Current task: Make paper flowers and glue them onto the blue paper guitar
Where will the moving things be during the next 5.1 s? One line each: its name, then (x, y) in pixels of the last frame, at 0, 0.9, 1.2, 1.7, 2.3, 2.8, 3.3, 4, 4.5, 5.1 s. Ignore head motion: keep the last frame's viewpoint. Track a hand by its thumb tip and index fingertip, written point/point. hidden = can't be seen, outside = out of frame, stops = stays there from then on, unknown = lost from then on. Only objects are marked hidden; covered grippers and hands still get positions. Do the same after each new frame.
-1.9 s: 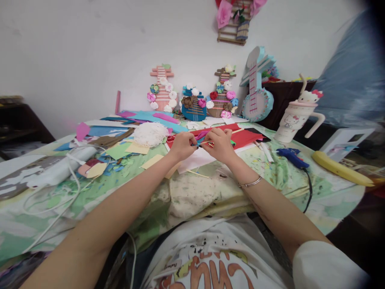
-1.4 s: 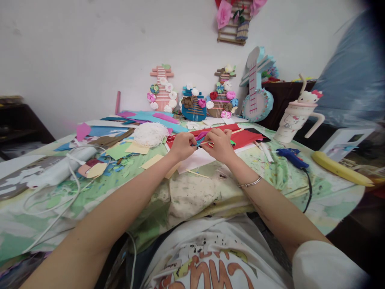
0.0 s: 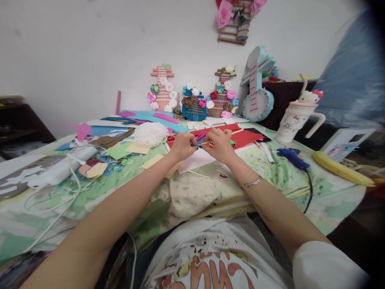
thin wooden stick: (217, 139) (216, 139) (216, 139) (216, 139) (216, 139) (221, 136) (219, 131) (211, 136) (216, 134) (217, 133)
left hand: (196, 147)/(195, 148) (195, 147)/(195, 148) (195, 147)/(195, 148) (195, 147)/(195, 148) (195, 147)/(195, 148) (193, 145)/(193, 145) (200, 146)/(197, 143) (202, 144)/(202, 144) (201, 144)/(202, 141) (202, 142)/(201, 139)
right hand: (203, 143)/(207, 143) (202, 143)/(207, 143) (202, 143)/(207, 143) (203, 143)/(207, 144) (203, 143)/(207, 144) (213, 139)/(212, 140) (209, 137)/(209, 132) (204, 145)/(204, 142) (211, 145)/(212, 142) (206, 140)/(211, 140)

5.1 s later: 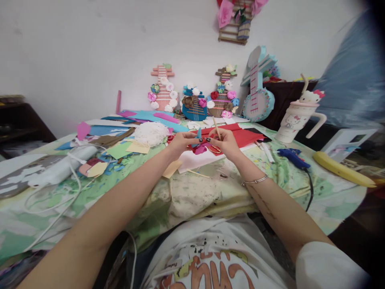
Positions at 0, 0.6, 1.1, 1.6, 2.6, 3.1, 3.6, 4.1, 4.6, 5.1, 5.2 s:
right hand: (206, 140)/(211, 139) (203, 141)/(208, 141) (204, 141)/(208, 141) (204, 140)/(208, 139) (203, 144)/(210, 141) (204, 142)/(209, 140) (205, 142)/(207, 139) (203, 144)/(207, 139) (203, 144)/(206, 142) stops

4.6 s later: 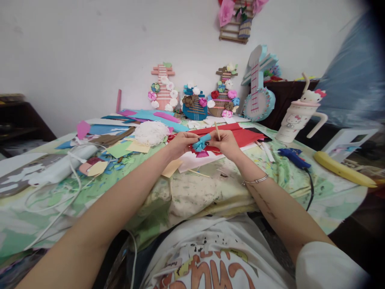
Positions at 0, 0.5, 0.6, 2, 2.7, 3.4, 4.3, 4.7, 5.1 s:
thin wooden stick: (218, 133) (217, 133) (217, 133) (222, 132) (208, 141) (206, 138) (209, 137) (212, 139) (216, 141)
right hand: (204, 144)/(206, 141) (203, 144)/(205, 143) (204, 144)/(205, 143) (203, 144)/(206, 140) (204, 145)/(203, 139) (209, 139)/(200, 133) (207, 138)/(201, 134) (206, 136)/(207, 141) (205, 138)/(208, 140)

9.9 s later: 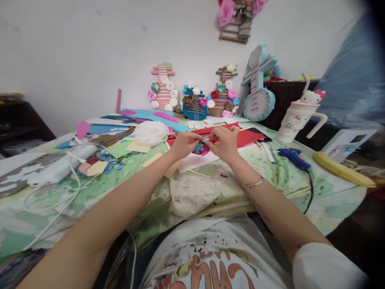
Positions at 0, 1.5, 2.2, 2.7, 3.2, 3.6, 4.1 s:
left hand: (199, 142)/(205, 141) (197, 139)/(196, 140) (199, 142)/(203, 143) stops

